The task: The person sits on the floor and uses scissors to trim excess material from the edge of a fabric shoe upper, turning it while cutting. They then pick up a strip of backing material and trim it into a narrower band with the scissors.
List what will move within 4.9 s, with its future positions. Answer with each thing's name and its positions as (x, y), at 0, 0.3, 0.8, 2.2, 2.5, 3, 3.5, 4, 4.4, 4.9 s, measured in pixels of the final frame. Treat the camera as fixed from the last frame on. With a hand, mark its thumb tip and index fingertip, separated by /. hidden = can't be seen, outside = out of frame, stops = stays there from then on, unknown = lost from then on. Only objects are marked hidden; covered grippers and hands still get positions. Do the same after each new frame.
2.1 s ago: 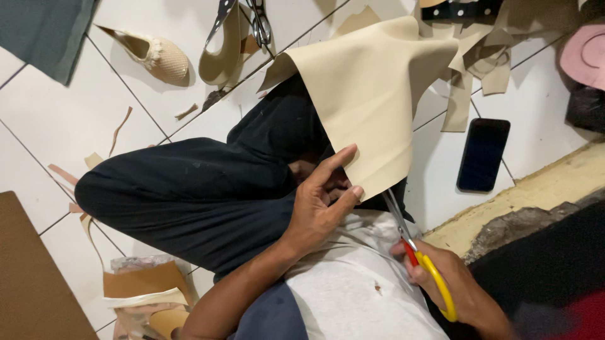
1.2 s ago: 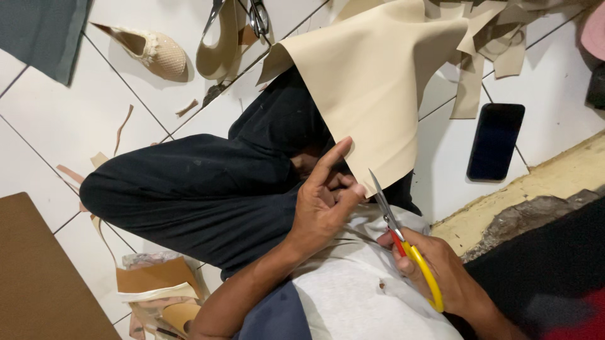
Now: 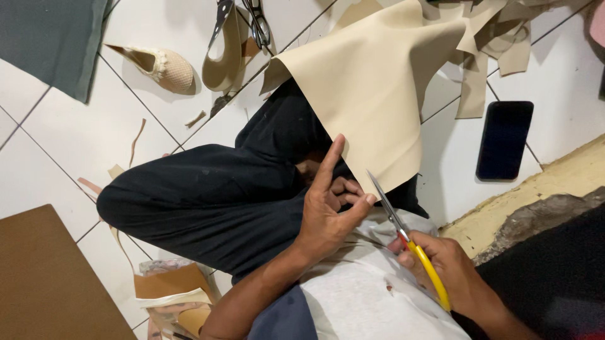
scissors with yellow and red handles: (406, 238) (399, 228) (398, 240) (388, 202) (390, 207) (379, 186) (440, 198) (523, 152) (478, 211) (423, 232)
large beige leather sheet: (372, 89) (371, 87) (372, 91) (370, 76) (370, 74) (370, 67) (371, 66) (393, 75) (360, 94) (363, 95)
left hand: (373, 198)/(340, 138) (372, 200)/(340, 140) (359, 189)/(329, 132) (356, 161)/(322, 106) (346, 146)/(308, 94) (348, 140)/(310, 86) (331, 125)/(290, 81) (327, 56)/outside (341, 158)/(323, 113) (360, 202)/(329, 142)
right hand: (395, 253)/(393, 251) (386, 240)/(387, 245) (387, 260)/(389, 256) (376, 213)/(374, 219) (384, 221)/(382, 227) (371, 197)/(369, 203) (422, 202)/(416, 190) (481, 165)/(509, 148) (470, 223)/(478, 212) (418, 250)/(410, 242)

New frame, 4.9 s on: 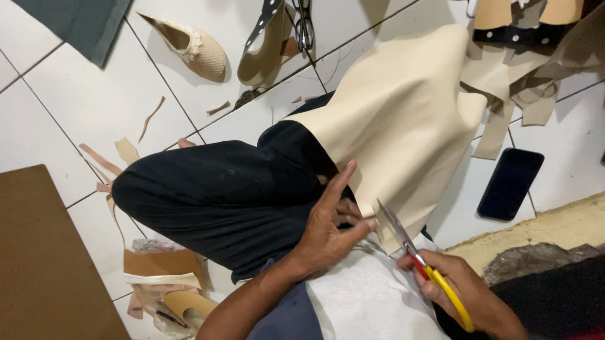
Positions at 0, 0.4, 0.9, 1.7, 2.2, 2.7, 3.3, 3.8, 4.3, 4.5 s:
scissors with yellow and red handles: (422, 263) (438, 261) (531, 175) (402, 240) (389, 240) (387, 243) (386, 243) (379, 227) (380, 224) (374, 209)
large beige leather sheet: (397, 127) (397, 132) (384, 110) (397, 120) (389, 123) (391, 123) (393, 124) (392, 119) (392, 113) (397, 111)
left hand: (374, 229)/(353, 165) (347, 183)/(336, 143) (322, 25)/outside (354, 188)/(345, 146) (360, 204)/(335, 147) (361, 210)/(333, 151) (360, 210)/(332, 151) (354, 197)/(324, 139) (345, 178)/(314, 124) (348, 179)/(314, 125)
right hand: (417, 281)/(406, 267) (429, 259)/(420, 247) (471, 177)/(488, 176) (398, 252)/(394, 257) (379, 251)/(376, 250) (374, 256)/(374, 245) (377, 261)/(375, 257) (372, 241)/(370, 238) (373, 237)/(369, 239) (368, 221)/(364, 223)

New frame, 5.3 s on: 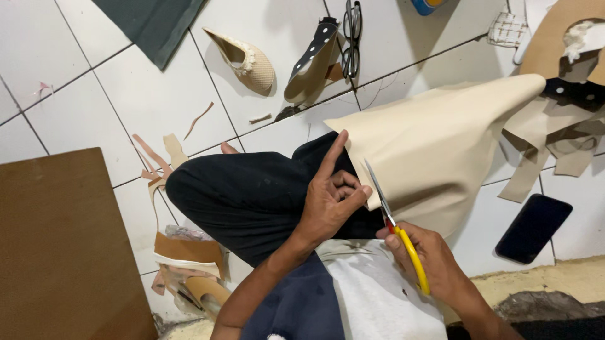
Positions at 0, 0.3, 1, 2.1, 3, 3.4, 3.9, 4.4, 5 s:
scissors with yellow and red handles: (393, 225) (392, 220) (385, 197) (378, 178) (368, 163) (363, 148) (353, 129) (353, 126) (544, 100)
large beige leather sheet: (430, 151) (429, 149) (428, 148) (428, 144) (424, 131) (425, 128) (425, 126) (428, 128) (454, 144)
narrow beige leather strip: hidden hidden hidden hidden hidden hidden hidden (334, 134) (176, 182)
left hand: (369, 190)/(342, 134) (371, 192)/(343, 136) (366, 169)/(338, 117) (349, 132)/(320, 90) (336, 116)/(312, 81) (338, 117)/(309, 80) (335, 117)/(308, 80) (327, 129)/(300, 90) (165, 184)/(84, 130)
right hand: (385, 236)/(381, 240) (384, 229)/(379, 236) (379, 206)/(375, 215) (375, 188)/(370, 206) (362, 169)/(362, 195) (357, 149)/(359, 181) (350, 133)/(354, 164) (348, 141)/(354, 154) (521, 101)/(542, 99)

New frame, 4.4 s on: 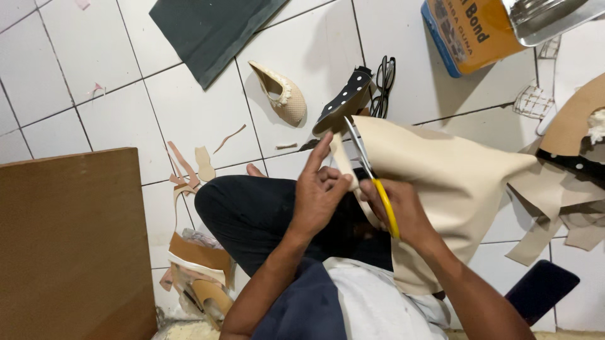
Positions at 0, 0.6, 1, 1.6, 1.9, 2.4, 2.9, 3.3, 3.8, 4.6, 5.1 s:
scissors with yellow and red handles: (372, 176) (558, 182) (458, 192) (287, 208) (343, 211) (356, 240) (338, 200) (239, 183) (287, 232) (277, 239) (289, 232)
large beige leather sheet: (442, 191) (465, 208) (541, 278) (314, 275) stops
narrow beige leather strip: (354, 181) (218, 229) (102, 230) (190, 169) (218, 155) (239, 181) (150, 149) (186, 198) (161, 196) stops
left hand: (348, 176)/(328, 136) (209, 230)/(155, 181) (125, 257)/(25, 197) (130, 131)/(77, 99) (132, 98)/(88, 73) (152, 109)/(126, 92) (143, 153)/(133, 139) (193, 229)/(171, 207) (184, 215)/(136, 177) (195, 221)/(137, 180) (192, 220)/(134, 181)
right hand: (366, 190)/(369, 200) (536, 178)/(555, 181) (575, 231)/outside (267, 224)/(278, 217) (322, 228)/(332, 222) (333, 249)/(340, 237) (321, 215)/(326, 205) (214, 222)/(228, 208) (271, 255)/(280, 230) (254, 265)/(274, 231) (272, 259)/(290, 237)

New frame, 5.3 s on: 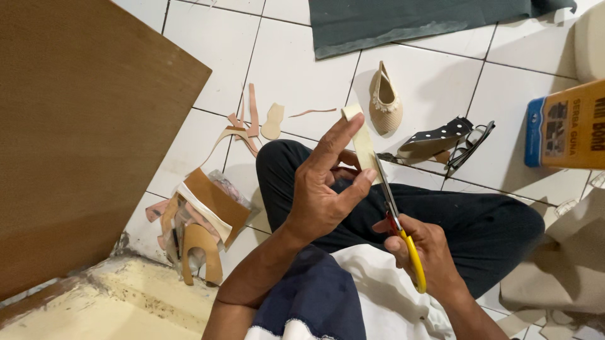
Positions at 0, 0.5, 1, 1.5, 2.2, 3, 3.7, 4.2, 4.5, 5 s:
scissors with yellow and red handles: (398, 224) (402, 230) (400, 230) (402, 227) (405, 225) (414, 232) (415, 232) (417, 232) (414, 238) (417, 233)
narrow beige leather strip: (363, 142) (369, 143) (369, 146) (373, 150) (386, 159) (386, 152) (392, 158) (395, 166) (387, 156) (393, 158)
left hand: (371, 173)/(359, 117) (377, 177)/(362, 119) (379, 179)/(362, 122) (381, 183)/(368, 126) (393, 194)/(379, 139) (392, 183)/(377, 114) (397, 197)/(385, 128) (397, 199)/(377, 126) (392, 186)/(382, 126) (399, 198)/(386, 128)
right hand: (385, 239)/(379, 230) (396, 246)/(377, 219) (392, 245)/(378, 224) (392, 246)/(382, 231) (395, 242)/(386, 229) (402, 252)/(390, 223) (407, 249)/(399, 235) (406, 253)/(392, 232) (410, 257)/(387, 229) (413, 252)/(396, 228)

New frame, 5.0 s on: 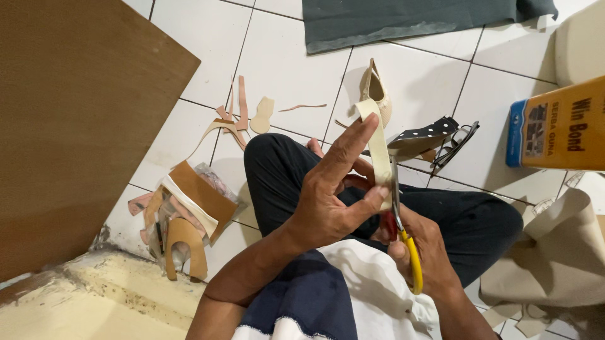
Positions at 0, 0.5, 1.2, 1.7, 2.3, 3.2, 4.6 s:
scissors with yellow and red handles: (400, 227) (401, 225) (401, 220) (425, 214) (401, 236) (401, 231) (453, 196)
narrow beige leather strip: (378, 151) (379, 153) (383, 162) (381, 165) (372, 154) (379, 159) (396, 165)
left hand: (384, 191)/(372, 120) (384, 191)/(371, 123) (388, 200)/(376, 133) (386, 204)/(373, 135) (373, 182)/(366, 121) (379, 188)/(373, 133) (382, 206)/(388, 154)
right hand: (396, 245)/(381, 223) (390, 248)/(378, 228) (392, 242)/(381, 223) (388, 216)/(397, 199) (394, 256)/(378, 214) (391, 251)/(381, 216) (400, 201)/(413, 192)

